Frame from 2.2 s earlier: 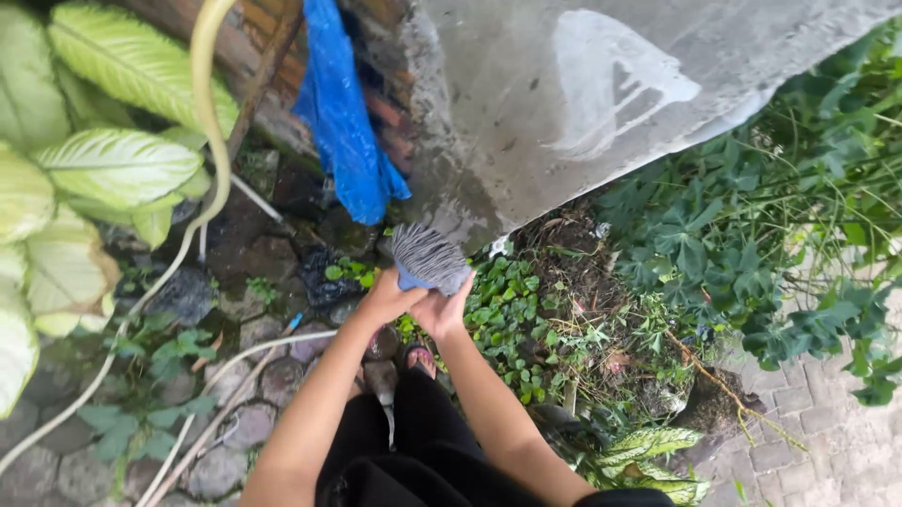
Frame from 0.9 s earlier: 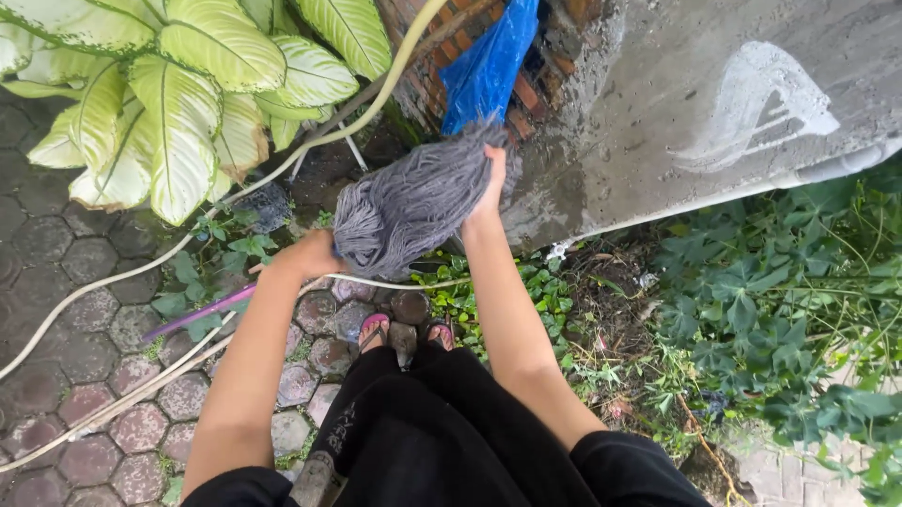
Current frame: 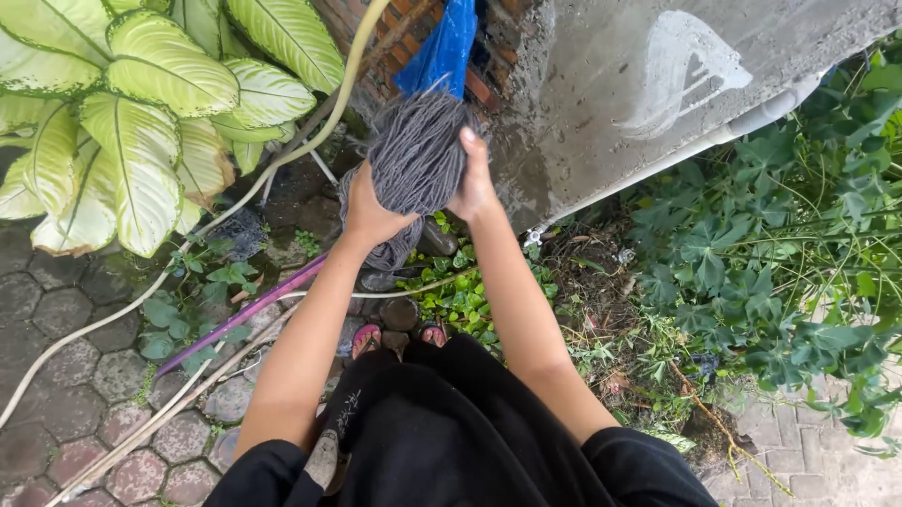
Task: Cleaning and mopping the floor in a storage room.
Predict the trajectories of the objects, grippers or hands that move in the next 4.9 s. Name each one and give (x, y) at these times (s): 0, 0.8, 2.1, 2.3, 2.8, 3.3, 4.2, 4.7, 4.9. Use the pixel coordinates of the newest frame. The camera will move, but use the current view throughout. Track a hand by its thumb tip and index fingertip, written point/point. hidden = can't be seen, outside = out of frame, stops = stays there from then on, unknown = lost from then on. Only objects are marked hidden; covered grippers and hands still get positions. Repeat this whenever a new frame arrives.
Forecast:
grey string mop with purple handle: (411, 176) (399, 170) (325, 117) (320, 92) (290, 67) (289, 128) (144, 77) outside outside
left hand: (424, 206)/(387, 147) (412, 175)/(379, 105) (313, 116)/(267, 64) (291, 82)/(271, 68) (215, 55)/(225, 30) (225, 127)/(227, 101) outside/(127, 135) outside outside
right hand: (469, 129)/(430, 123) (370, 214)/(378, 186) (338, 186)/(331, 133) (307, 127)/(308, 92) (287, 140)/(283, 97) (305, 206)/(293, 144) (195, 68)/(158, 54) outside outside

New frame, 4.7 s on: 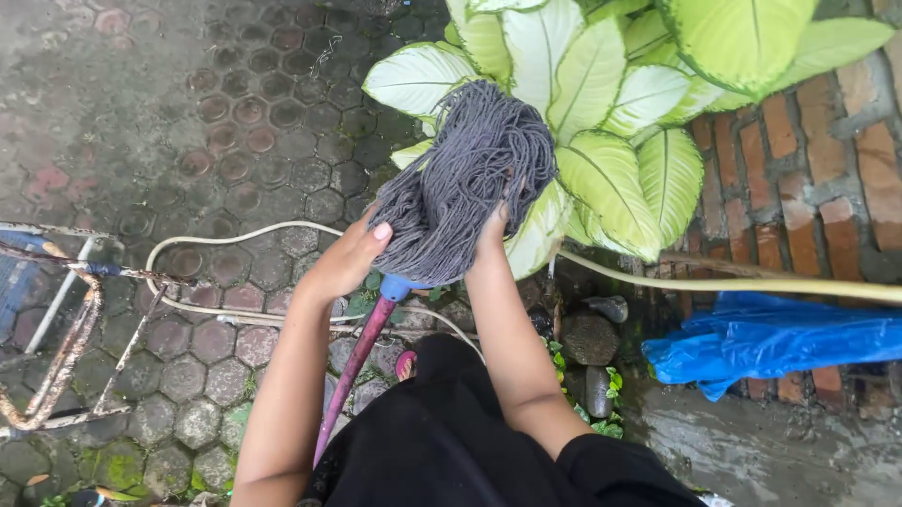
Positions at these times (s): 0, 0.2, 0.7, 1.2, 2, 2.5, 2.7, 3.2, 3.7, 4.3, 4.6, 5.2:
grey string mop with purple handle: (444, 218) (423, 206) (366, 120) outside outside outside outside outside outside outside outside outside
left hand: (387, 223)/(398, 194) (367, 216)/(363, 184) (310, 82)/(307, 48) outside outside outside outside outside outside outside outside outside
right hand: (510, 168)/(472, 146) (490, 153)/(447, 135) (441, 81)/(401, 55) outside outside outside outside outside outside outside outside outside

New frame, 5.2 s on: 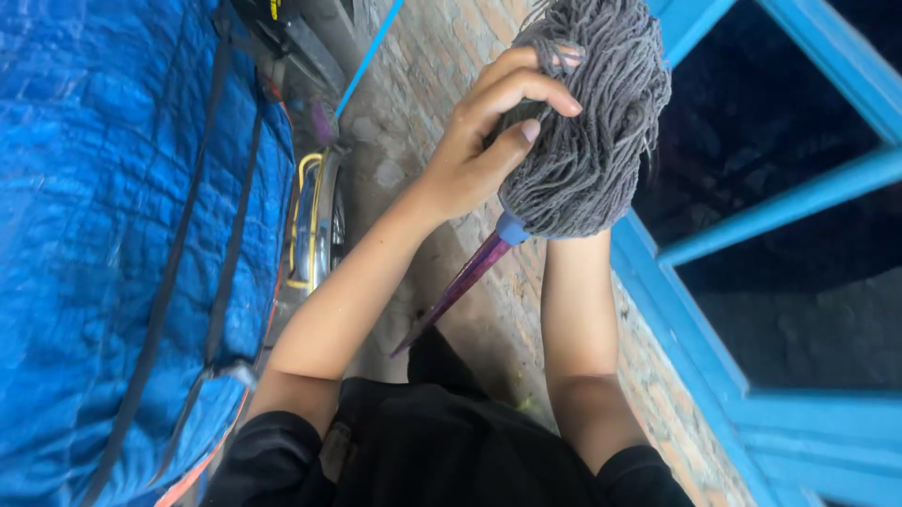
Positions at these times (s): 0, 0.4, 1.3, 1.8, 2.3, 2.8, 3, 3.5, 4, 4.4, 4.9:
grey string mop with purple handle: (575, 148) outside outside outside outside outside outside outside outside outside outside
left hand: (536, 117)/(563, 106) outside outside outside outside outside outside outside outside outside outside
right hand: (602, 85)/(572, 53) outside outside outside outside outside outside outside outside outside outside

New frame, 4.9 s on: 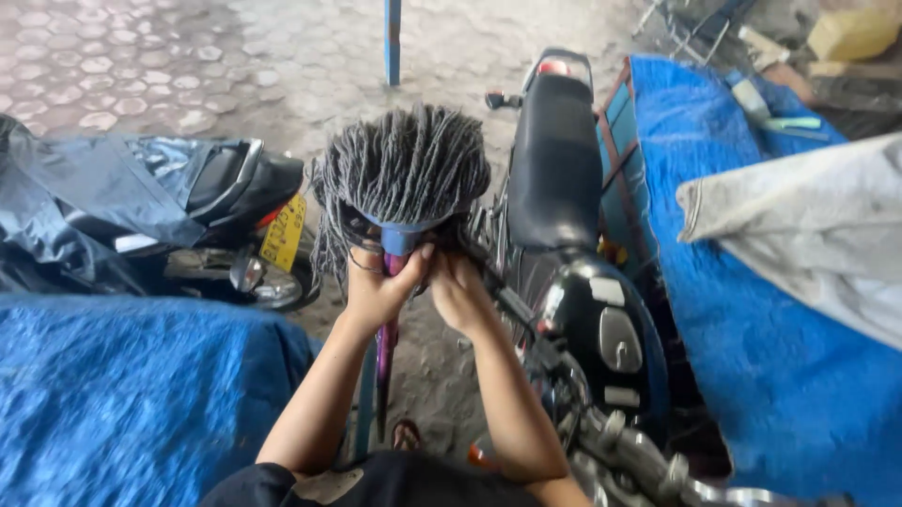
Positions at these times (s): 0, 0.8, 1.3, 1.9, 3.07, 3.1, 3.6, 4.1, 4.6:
grey string mop with purple handle: (402, 204) (446, 144) (472, 112) (418, 60) outside outside outside outside outside
left hand: (429, 251)/(425, 240) (448, 181)/(445, 171) (465, 119)/(465, 113) (417, 66)/(417, 61) outside outside outside outside outside
right hand: (439, 262)/(434, 250) (464, 206)/(459, 191) (475, 165)/(476, 147) (438, 86)/(433, 89) (489, 1)/(480, 5) outside/(483, 2) (543, 13)/(534, 11) outside outside/(707, 2)

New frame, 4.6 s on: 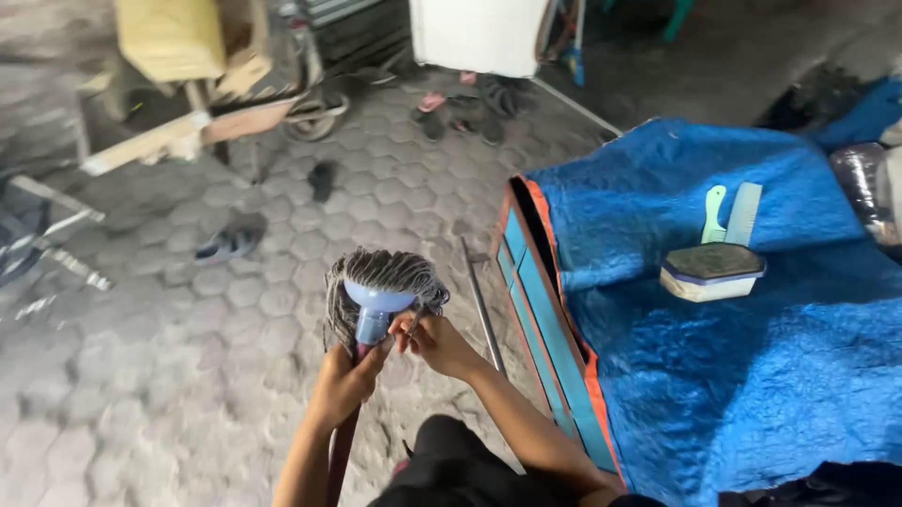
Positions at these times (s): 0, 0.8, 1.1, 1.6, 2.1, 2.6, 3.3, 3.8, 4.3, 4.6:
grey string mop with purple handle: (378, 299) (453, 58) (496, 10) (595, 7) outside (730, 2) (743, 19) (794, 37) (837, 38) outside
left hand: (385, 345)/(369, 377) (449, 68)/(439, 80) (481, 21)/(477, 34) (589, 6)/(584, 18) (676, 3)/(665, 12) (717, 5)/(709, 14) (737, 13)/(736, 22) (790, 23)/(783, 33) (815, 31)/(817, 37) outside
right hand: (406, 325)/(396, 335) (451, 93)/(443, 103) (476, 40)/(473, 49) (563, 14)/(565, 25) outside/(644, 11) (681, 6)/(692, 14) (717, 25)/(720, 32) (772, 40)/(779, 53) (855, 34)/(857, 46) outside

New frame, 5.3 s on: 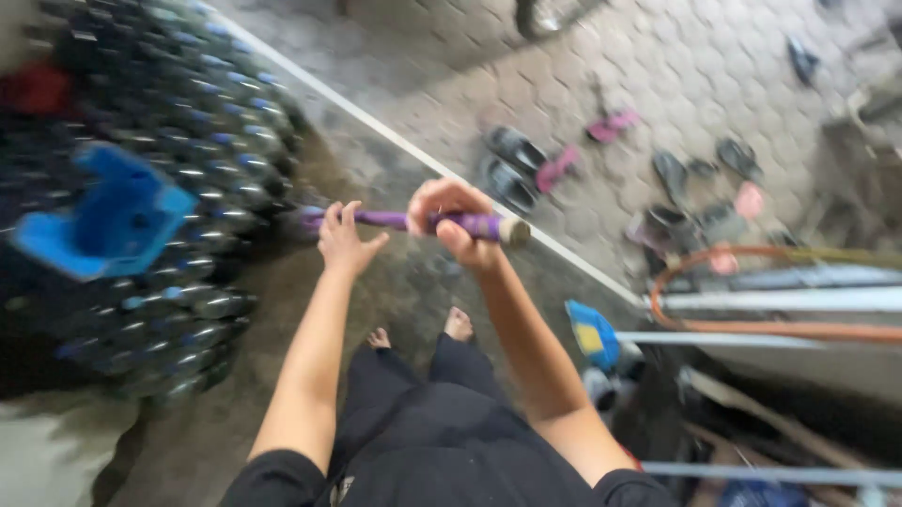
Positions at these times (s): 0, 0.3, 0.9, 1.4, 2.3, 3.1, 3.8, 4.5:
grey string mop with purple handle: (369, 218) (447, 230) (608, 305) (444, 239) (638, 373) (391, 303) outside (419, 446)
left hand: (382, 235)/(352, 207) (473, 248)/(463, 247) (617, 362)/(609, 355) (443, 276)/(440, 256) (617, 443)/(609, 431) (403, 333)/(407, 312) outside (416, 440)/(424, 419)
right hand: (430, 228)/(415, 214) (639, 292)/(604, 292) outside (630, 287)/(621, 290) outside (522, 448)/(505, 447) outside outside

